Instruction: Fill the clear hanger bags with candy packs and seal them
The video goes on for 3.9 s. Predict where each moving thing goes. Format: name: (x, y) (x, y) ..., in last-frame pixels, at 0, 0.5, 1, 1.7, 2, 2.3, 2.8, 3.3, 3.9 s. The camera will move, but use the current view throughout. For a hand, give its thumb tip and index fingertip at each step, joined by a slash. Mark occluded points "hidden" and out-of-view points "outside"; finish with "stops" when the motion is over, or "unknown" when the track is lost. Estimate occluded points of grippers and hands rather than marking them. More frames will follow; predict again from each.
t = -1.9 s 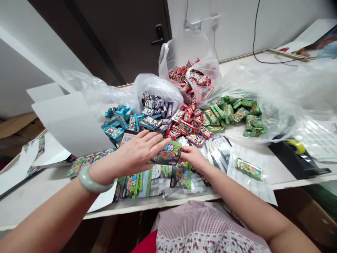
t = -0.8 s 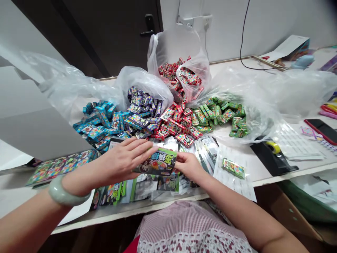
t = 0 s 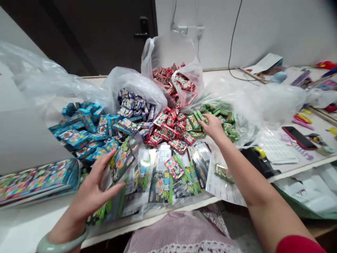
black and green printed hanger bag: (124, 159) (128, 159) (139, 167) (127, 165) (115, 168) (116, 175) (141, 181) (139, 176) (143, 181)
green candy pack: hidden (204, 123) (181, 149) (168, 169) (160, 169) (164, 160) (163, 170) hidden hidden
red candy pack: (174, 168) (174, 168) (174, 168) (174, 168) (174, 168) (174, 168) (174, 168) (174, 168) (165, 173)
left hand: (124, 175)/(118, 150) (128, 174)/(123, 151) (138, 183)/(131, 157) (129, 182)/(120, 158) (121, 186)/(105, 162) (120, 192)/(108, 166) (137, 201)/(134, 169) (135, 195)/(129, 167) (138, 201)/(136, 170)
right hand: (196, 125)/(198, 119) (204, 119)/(202, 123) (184, 146)/(181, 141) (155, 163)/(152, 164) (158, 174)/(153, 157) (161, 169)/(154, 149) (167, 180)/(149, 164) (163, 174)/(155, 159) (174, 181)/(158, 165)

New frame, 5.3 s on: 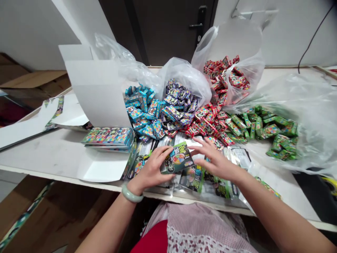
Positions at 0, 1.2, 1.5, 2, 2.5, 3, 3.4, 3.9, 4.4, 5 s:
black and green printed hanger bag: (177, 159) (170, 157) (169, 156) (171, 158) (180, 162) (184, 168) (169, 161) (159, 160) (160, 160) (163, 159)
purple candy pack: hidden (208, 151) (207, 156) (205, 166) (214, 151) hidden hidden hidden hidden hidden
blue candy pack: hidden hidden hidden hidden hidden hidden hidden hidden (169, 110) (197, 151)
right hand: (195, 157)/(189, 147) (210, 154)/(204, 150) (221, 158)/(213, 159) (219, 157)/(209, 152) (212, 164)/(211, 142) (199, 179)/(192, 149) (187, 141)/(181, 136) (169, 114)/(169, 111) (167, 113)/(167, 109) (201, 143)/(201, 140)

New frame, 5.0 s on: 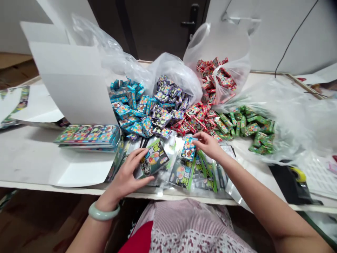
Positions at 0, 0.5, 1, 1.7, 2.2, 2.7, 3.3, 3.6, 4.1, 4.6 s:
black and green printed hanger bag: (154, 158) (165, 157) (173, 163) (176, 158) (189, 181) (185, 183) (185, 185) (184, 185) (182, 187) (182, 187)
blue candy pack: (189, 148) (194, 156) (195, 160) (187, 151) hidden hidden hidden hidden hidden hidden
left hand: (152, 173)/(150, 150) (161, 173)/(161, 149) (166, 179)/(171, 154) (171, 176)/(171, 151) (182, 175)/(179, 157) (175, 178)/(175, 161) (181, 168)/(181, 164) (182, 163)/(180, 165) (181, 169)/(179, 170) (181, 173)/(182, 171)
right hand: (192, 141)/(192, 138) (193, 163)/(192, 146) (200, 172)/(190, 160) (192, 169)/(190, 153) (198, 168)/(193, 163) (196, 171)/(197, 162) (194, 171)/(195, 168) (189, 166)/(191, 167) (189, 168)/(191, 171) (188, 163)/(188, 166)

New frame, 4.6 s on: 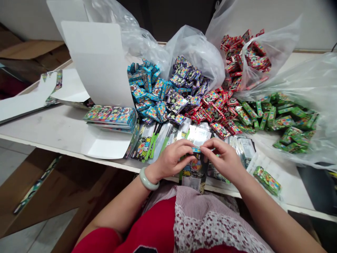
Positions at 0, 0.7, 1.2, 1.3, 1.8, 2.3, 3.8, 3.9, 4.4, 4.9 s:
black and green printed hanger bag: (193, 171) (195, 168) (196, 170) (196, 171) (194, 170) (194, 171) (194, 162) (195, 162) (197, 163) (200, 168)
left hand: (194, 158)/(195, 156) (194, 155)/(195, 151) (197, 158)/(197, 156) (196, 158)/(196, 155) (191, 155)/(189, 153) (188, 147)/(189, 147) (187, 145)/(187, 142) (187, 145)/(187, 142) (189, 145)/(189, 142) (195, 149)/(195, 148)
right hand: (202, 149)/(201, 152) (202, 145)/(201, 147) (204, 149)/(206, 154) (205, 153)/(204, 154) (205, 156)/(202, 154) (206, 157)/(196, 151) (271, 156)/(265, 154) (277, 159)/(272, 156) (282, 162)/(279, 164) (210, 145)/(212, 148)

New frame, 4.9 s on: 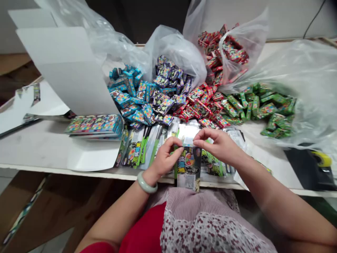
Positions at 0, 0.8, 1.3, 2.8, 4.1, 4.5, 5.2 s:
black and green printed hanger bag: (189, 167) (189, 167) (100, 134) (92, 121) stops
black and green printed hanger bag: hidden hidden (178, 159) (186, 156) (188, 138) (193, 140) (195, 163)
left hand: (183, 148)/(182, 147) (187, 149)/(182, 147) (66, 157)/(59, 143) (182, 158)/(179, 139) (183, 135)/(186, 131) (186, 155)/(188, 151) (188, 146)/(188, 132)
right hand: (195, 143)/(197, 146) (185, 145)/(189, 145) (191, 138)/(190, 143) (188, 143)/(188, 128) (194, 141)/(191, 133) (201, 135)/(200, 134) (208, 147)/(211, 132)

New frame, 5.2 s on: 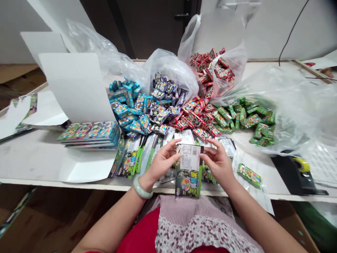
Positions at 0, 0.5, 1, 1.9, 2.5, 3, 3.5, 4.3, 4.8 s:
black and green printed hanger bag: (189, 170) (185, 176) (183, 177) (190, 176) (194, 173) (192, 174) (185, 176) (189, 175) (167, 149)
left hand: (182, 154)/(182, 141) (180, 152)/(182, 147) (182, 153)/(179, 154) (181, 154)/(182, 155) (181, 152)/(182, 151) (186, 155)/(185, 154) (184, 155)/(185, 156) (186, 157)/(187, 152) (149, 133)/(147, 132)
right hand: (200, 154)/(203, 140) (199, 154)/(198, 150) (191, 155)/(193, 157) (202, 158)/(199, 154) (245, 154)/(242, 151) (236, 149)/(237, 151) (187, 151)/(191, 153) (183, 153)/(190, 154) (238, 116)/(244, 110)

